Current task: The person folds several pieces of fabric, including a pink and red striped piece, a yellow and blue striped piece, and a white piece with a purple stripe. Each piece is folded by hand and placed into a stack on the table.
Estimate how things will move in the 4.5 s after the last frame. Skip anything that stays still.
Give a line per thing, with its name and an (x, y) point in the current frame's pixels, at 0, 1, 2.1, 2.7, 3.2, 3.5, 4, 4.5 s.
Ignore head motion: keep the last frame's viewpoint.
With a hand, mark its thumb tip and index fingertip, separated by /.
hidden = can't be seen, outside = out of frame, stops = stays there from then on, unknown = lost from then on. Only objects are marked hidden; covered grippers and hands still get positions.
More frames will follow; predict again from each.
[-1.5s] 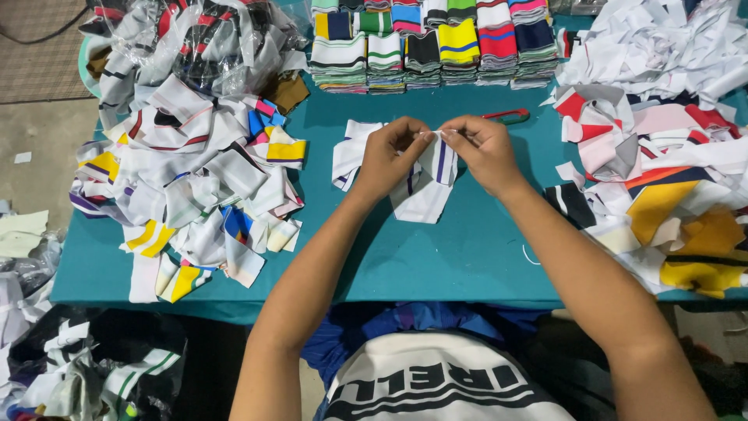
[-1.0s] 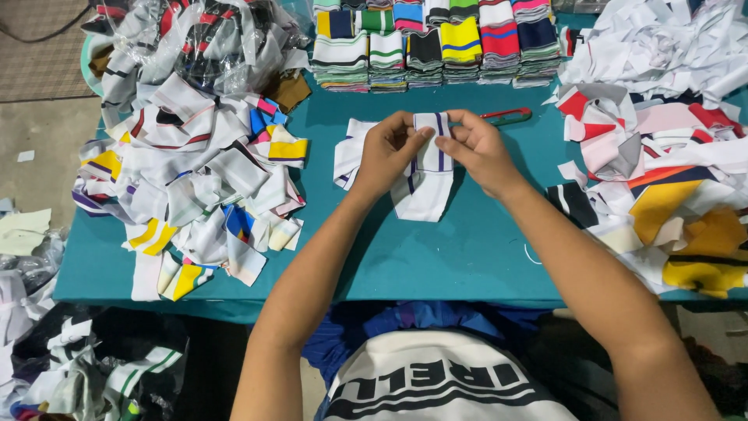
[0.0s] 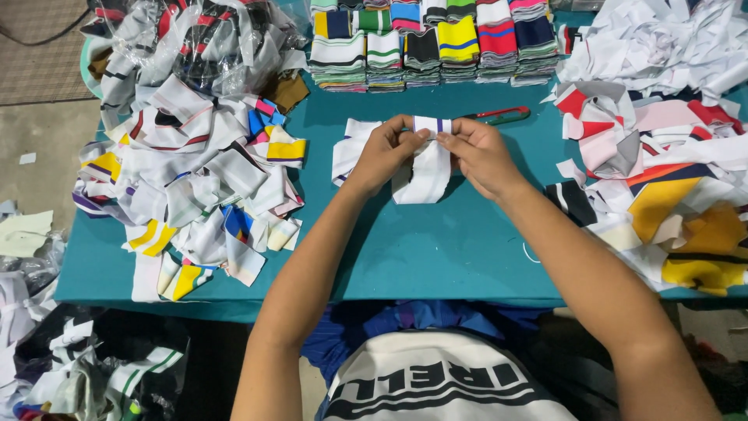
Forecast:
white fabric strip with purple stripe: (427, 157) (429, 145) (429, 151) (418, 141) (426, 153) (422, 153) (430, 143) (429, 146)
left hand: (427, 135)/(425, 136) (418, 133)/(428, 127) (416, 130)/(423, 110) (409, 118)/(417, 115) (417, 123)/(426, 125) (419, 120)/(420, 135) (430, 127)/(428, 136) (436, 137)/(433, 134)
right hand: (437, 133)/(435, 137) (449, 127)/(437, 129) (465, 132)/(441, 128) (444, 131)/(438, 113) (436, 133)/(435, 149) (430, 132)/(433, 154) (434, 125)/(431, 135) (435, 136)/(431, 129)

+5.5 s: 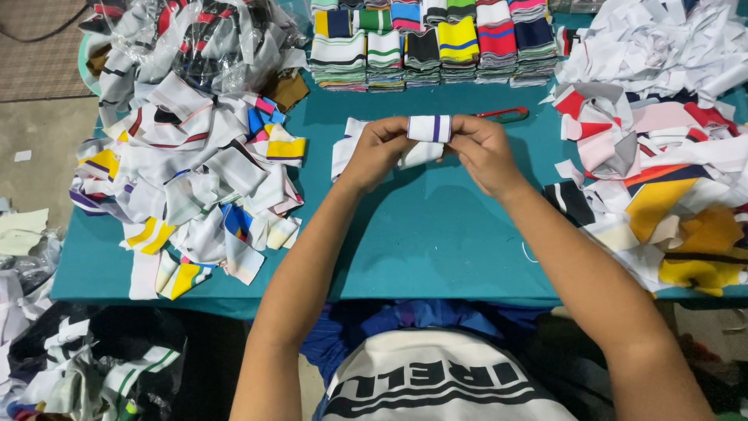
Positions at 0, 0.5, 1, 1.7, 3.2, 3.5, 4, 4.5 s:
white fabric strip with purple stripe: (427, 136) (434, 151) (438, 138) (446, 127) (424, 162) (431, 161) (427, 156) (422, 154)
left hand: (416, 137)/(430, 132) (415, 134)/(433, 129) (437, 134)/(441, 121) (443, 141)/(422, 95) (412, 125)/(412, 127) (422, 126)/(421, 130) (413, 123)/(418, 131) (406, 121)/(413, 139)
right hand: (445, 135)/(435, 133) (463, 126)/(448, 121) (441, 135)/(434, 108) (453, 120)/(455, 114) (432, 132)/(423, 132) (433, 131)/(426, 128) (426, 131)/(424, 139) (432, 134)/(429, 143)

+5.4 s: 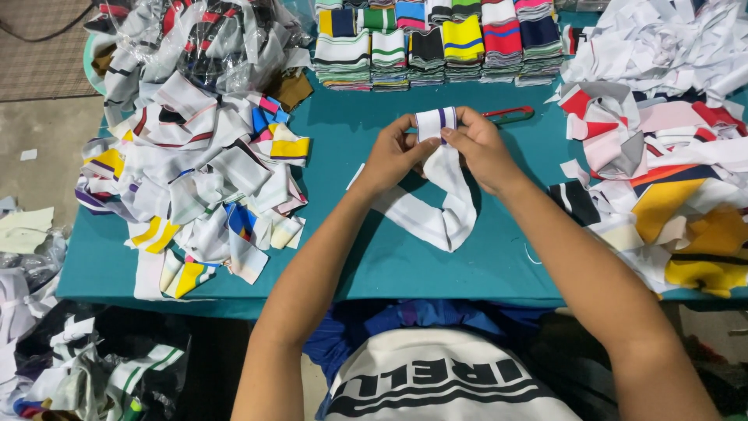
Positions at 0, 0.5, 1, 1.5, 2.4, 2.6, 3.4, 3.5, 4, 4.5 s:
left hand: (438, 142)/(434, 134) (432, 136)/(434, 130) (411, 144)/(437, 148) (424, 127)/(429, 122) (452, 151)/(448, 125) (452, 146)/(451, 126) (449, 143)/(442, 138) (436, 132)/(433, 133) (427, 117)/(423, 122) (434, 130)/(427, 137)
right hand: (442, 128)/(437, 120) (438, 136)/(433, 126) (456, 137)/(442, 135) (451, 142)/(435, 140) (460, 118)/(455, 123) (458, 123)/(453, 126) (454, 121)/(451, 121) (453, 113)/(447, 114) (428, 137)/(425, 134) (440, 128)/(436, 127)

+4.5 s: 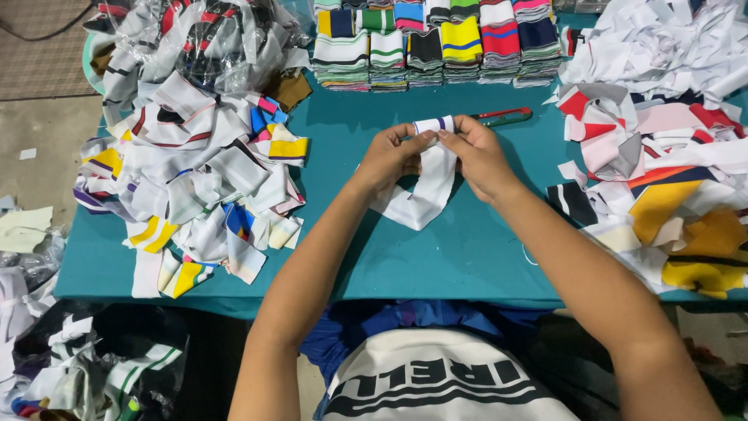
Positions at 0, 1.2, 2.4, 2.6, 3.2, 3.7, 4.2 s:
white fabric strip with purple stripe: (435, 154) (428, 161) (448, 138) (479, 116) (460, 131) (439, 140) (436, 151)
left hand: (434, 133)/(426, 140) (413, 140)/(427, 152) (446, 150)/(442, 127) (449, 159)/(445, 153) (434, 139)/(426, 112) (433, 140)/(432, 134) (428, 133)/(426, 129)
right hand: (439, 131)/(436, 129) (458, 130)/(445, 128) (458, 119)/(456, 113) (499, 89)/(501, 82) (465, 105)/(466, 97) (450, 117)/(448, 120) (437, 133)/(435, 135)

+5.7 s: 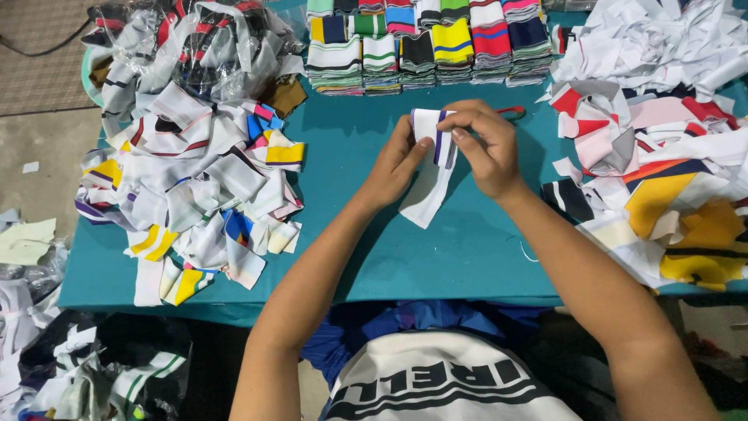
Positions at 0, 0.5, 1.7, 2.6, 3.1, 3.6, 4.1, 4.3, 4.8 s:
white fabric strip with purple stripe: (432, 147) (435, 145) (430, 149) (427, 147) (433, 133) (436, 144) (437, 137) stops
left hand: (425, 139)/(433, 133) (435, 143)/(430, 138) (434, 131)/(431, 134) (428, 138)/(427, 136) (408, 138)/(418, 137) (428, 138)/(420, 121) (438, 148)/(441, 132) (442, 148)/(443, 130) (406, 142)/(415, 139)
right hand: (459, 125)/(440, 126) (468, 120)/(448, 120) (440, 127)/(437, 128) (433, 132)/(429, 128) (455, 124)/(441, 139) (461, 119)/(444, 116) (461, 114)/(445, 109) (463, 112)/(451, 105) (454, 140)/(457, 131)

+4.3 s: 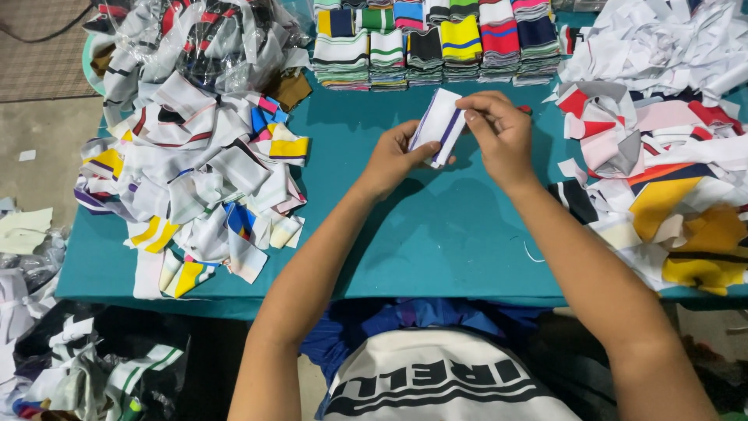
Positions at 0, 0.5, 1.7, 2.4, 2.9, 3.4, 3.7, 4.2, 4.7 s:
white fabric strip with purple stripe: (438, 127) (439, 130) (434, 132) (433, 123) (416, 121) (350, 33) (344, 23) (335, 44) (340, 46)
left hand: (446, 147)/(447, 129) (410, 140)/(418, 137) (408, 134)/(411, 133) (409, 125)/(415, 119) (391, 114)/(398, 109) (329, 15)/(334, 17) (321, 10)/(327, 15) (314, 30)/(320, 29) (322, 42)/(313, 24)
right hand: (468, 111)/(456, 103) (457, 138)/(460, 130) (455, 139)/(454, 136) (461, 121)/(456, 113) (449, 126)/(445, 118) (446, 129)/(439, 126) stops

